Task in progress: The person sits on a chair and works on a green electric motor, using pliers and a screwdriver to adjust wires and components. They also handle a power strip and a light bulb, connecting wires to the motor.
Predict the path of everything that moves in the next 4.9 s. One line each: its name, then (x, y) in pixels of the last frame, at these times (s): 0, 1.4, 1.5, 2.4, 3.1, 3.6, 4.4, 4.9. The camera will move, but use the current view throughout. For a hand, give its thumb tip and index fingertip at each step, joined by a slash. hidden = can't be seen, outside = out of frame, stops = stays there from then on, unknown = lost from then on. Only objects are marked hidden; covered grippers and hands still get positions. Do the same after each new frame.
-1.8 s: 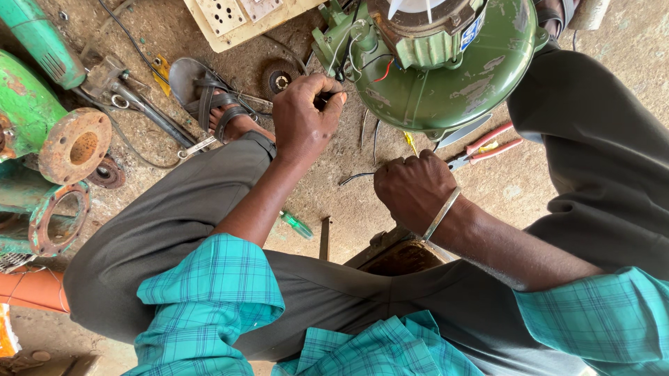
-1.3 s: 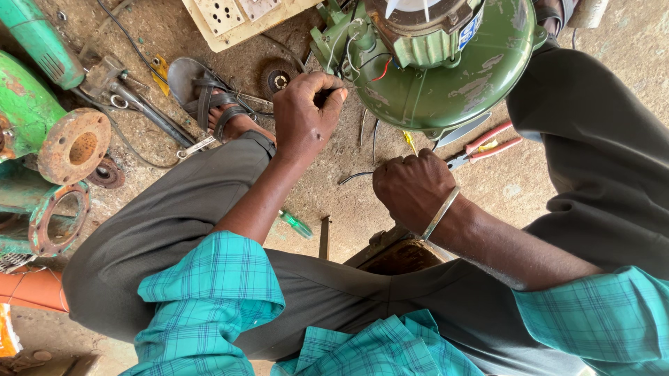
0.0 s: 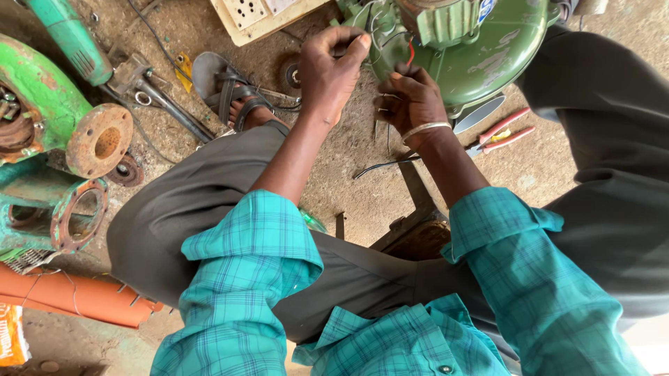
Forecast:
left hand: (366, 43)/(364, 39) (386, 66)/(390, 61) (389, 66)/(394, 61) (392, 64)/(400, 58) (395, 65)/(400, 59) (394, 64)/(399, 59) (371, 61)/(373, 55) (379, 43)/(372, 40)
right hand: (395, 74)/(395, 66) (405, 60)/(394, 74) (409, 61)/(396, 74) (405, 65)/(406, 70) (404, 66)/(416, 73) (407, 79)/(419, 70) (406, 51)/(409, 47) (402, 38)/(409, 39)

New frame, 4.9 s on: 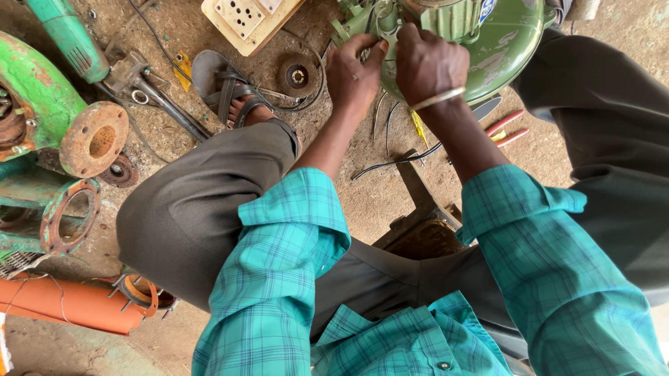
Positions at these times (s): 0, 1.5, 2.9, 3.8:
left hand: (379, 44)/(372, 41) (391, 48)/(399, 46) (388, 56)/(407, 48) (392, 59)/(406, 54)
right hand: (403, 39)/(409, 40) (416, 64)/(419, 62) (423, 61)/(424, 61) (417, 65)/(423, 62)

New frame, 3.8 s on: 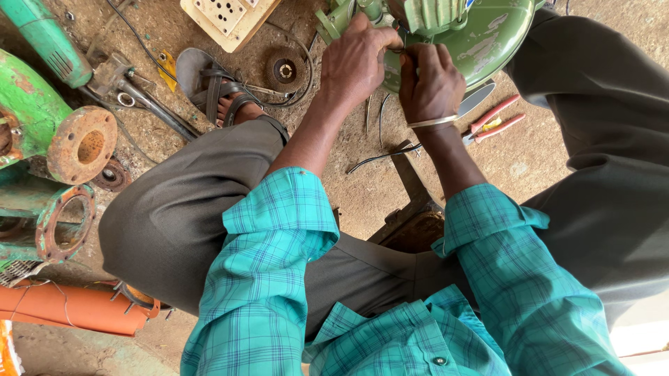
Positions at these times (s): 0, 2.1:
green electric motor pump: (452, 26) (453, 48)
red motor wire: (401, 46) (419, 63)
left hand: (381, 48)/(395, 43) (377, 13)/(386, 39)

